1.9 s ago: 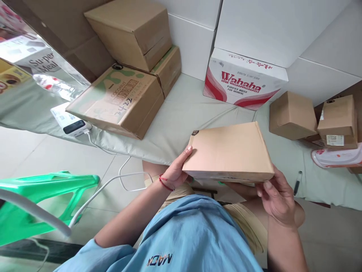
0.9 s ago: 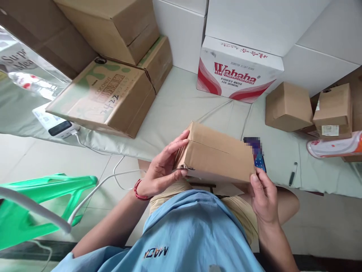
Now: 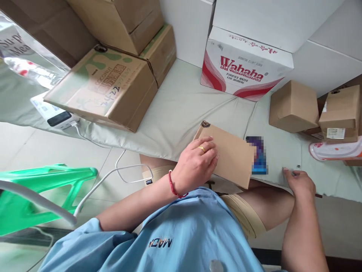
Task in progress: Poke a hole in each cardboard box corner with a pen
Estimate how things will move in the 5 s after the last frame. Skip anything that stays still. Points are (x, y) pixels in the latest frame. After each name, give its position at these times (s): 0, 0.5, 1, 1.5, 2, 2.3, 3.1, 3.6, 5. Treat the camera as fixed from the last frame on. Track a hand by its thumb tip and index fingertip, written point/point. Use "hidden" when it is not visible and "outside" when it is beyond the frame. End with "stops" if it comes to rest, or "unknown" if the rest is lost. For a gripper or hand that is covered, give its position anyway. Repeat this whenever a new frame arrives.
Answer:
small brown cardboard box: (225, 155) (224, 154) (223, 155) (218, 158) (212, 153) (210, 151) stops
black and clear pen: (298, 170) (290, 162) (275, 146) (227, 112) (223, 112) (219, 114) (219, 112) (219, 110) (219, 109)
left hand: (216, 156)/(220, 155) (218, 156)/(223, 151) (218, 156)/(222, 152) (215, 154)/(216, 148) (196, 139)/(202, 141) stops

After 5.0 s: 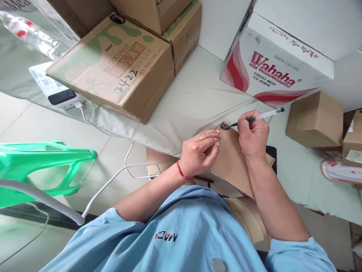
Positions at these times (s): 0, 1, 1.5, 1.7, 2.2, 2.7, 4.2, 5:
small brown cardboard box: (231, 162) (231, 162) (230, 162) (231, 162) (231, 163) (231, 164) (236, 161) (242, 152)
black and clear pen: (257, 118) (249, 121) (249, 121) (250, 120) (250, 120) (257, 120) (298, 186) (308, 192)
left hand: (217, 143)/(223, 148) (217, 143)/(222, 148) (217, 143)/(223, 149) (217, 143)/(222, 148) (217, 143)/(222, 149) (218, 143)/(223, 149) (199, 153)/(200, 163) (217, 167)/(218, 139)
right hand: (241, 120)/(240, 123) (231, 123)/(231, 128) (231, 121)/(231, 126) (232, 120)/(232, 125) (231, 120)/(232, 125) (240, 121)/(239, 125) (293, 176)/(288, 177) (292, 175)/(266, 168)

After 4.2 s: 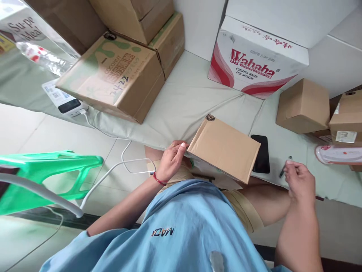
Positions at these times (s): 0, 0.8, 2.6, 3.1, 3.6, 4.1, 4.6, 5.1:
small brown cardboard box: (223, 149) (226, 139) (220, 137) (227, 134) (231, 126) (235, 126) (219, 153) (222, 153)
left hand: (187, 143)/(191, 154) (200, 151)/(200, 127) (189, 132)/(193, 133) (182, 133)/(190, 140) (178, 131)/(187, 127) (209, 142)/(208, 126) (214, 134)/(222, 117) (226, 155)/(228, 154)
right hand: (281, 159)/(279, 162) (275, 156)/(254, 154) (255, 150)/(250, 144) (255, 156)/(259, 144) (267, 149)/(264, 142) (266, 152)/(262, 146) (250, 166)/(246, 172) (257, 158)/(272, 156)

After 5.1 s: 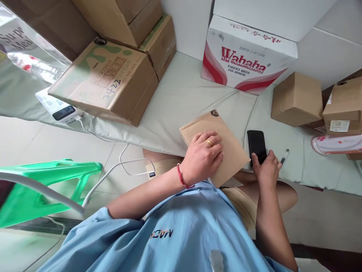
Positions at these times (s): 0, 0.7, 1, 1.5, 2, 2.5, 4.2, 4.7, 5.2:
small brown cardboard box: (218, 149) (217, 148) (216, 149) (208, 147) (207, 147) (210, 147) (276, 132) (324, 90) (315, 86)
black smartphone: (257, 146) (255, 142) (256, 141) (216, 124) (219, 126) (226, 127) hidden (255, 149) (255, 149)
left hand: (222, 151)/(224, 150) (221, 153)/(224, 149) (220, 153)/(224, 150) (211, 157)/(214, 160) (210, 156)/(210, 162) (212, 156)/(212, 162) (235, 170)/(226, 150) (180, 140)/(176, 139) (140, 83)/(119, 74)
right hand: (254, 153)/(269, 150) (248, 151)/(265, 148) (250, 148)/(264, 147) (213, 138)/(230, 127) (210, 137)/(229, 127) (220, 138)/(239, 126) (290, 159)/(286, 149) (356, 108)/(337, 114) (285, 141)/(290, 139)

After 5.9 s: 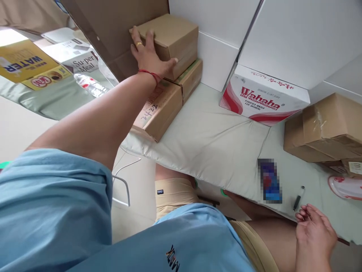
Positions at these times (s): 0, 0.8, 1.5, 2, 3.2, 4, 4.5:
long brown cardboard box: (169, 44) (182, 46) (190, 48) (187, 48) hidden (246, 164) (246, 166)
left hand: (172, 67)/(152, 30) (190, 51)/(180, 42) (191, 61)/(180, 21) (186, 75)/(157, 17) unknown
right hand: (303, 206)/(310, 208) (293, 196)/(299, 196) (292, 196)/(297, 198) (294, 197)/(299, 198) (292, 188)/(288, 184) (287, 179)/(275, 174) (269, 207)/(279, 186)

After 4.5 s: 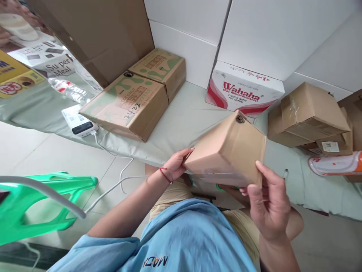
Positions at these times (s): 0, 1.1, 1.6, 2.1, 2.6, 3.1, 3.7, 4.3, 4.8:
black and clear pen: (286, 175) (286, 175) (286, 175) (286, 175) (286, 175) (286, 175) (286, 175) (280, 177) (317, 166)
long brown cardboard box: (227, 151) (256, 169) (270, 175) (233, 175) (233, 163) (241, 159) (232, 128) (234, 132) (224, 141)
left hand: (197, 148)/(197, 152) (209, 155)/(205, 164) (212, 172)/(219, 169) (197, 175)/(197, 174) (202, 172)/(197, 164) (216, 172)/(218, 164) (216, 152)/(214, 138) (236, 153)/(242, 113) (210, 160)/(228, 135)

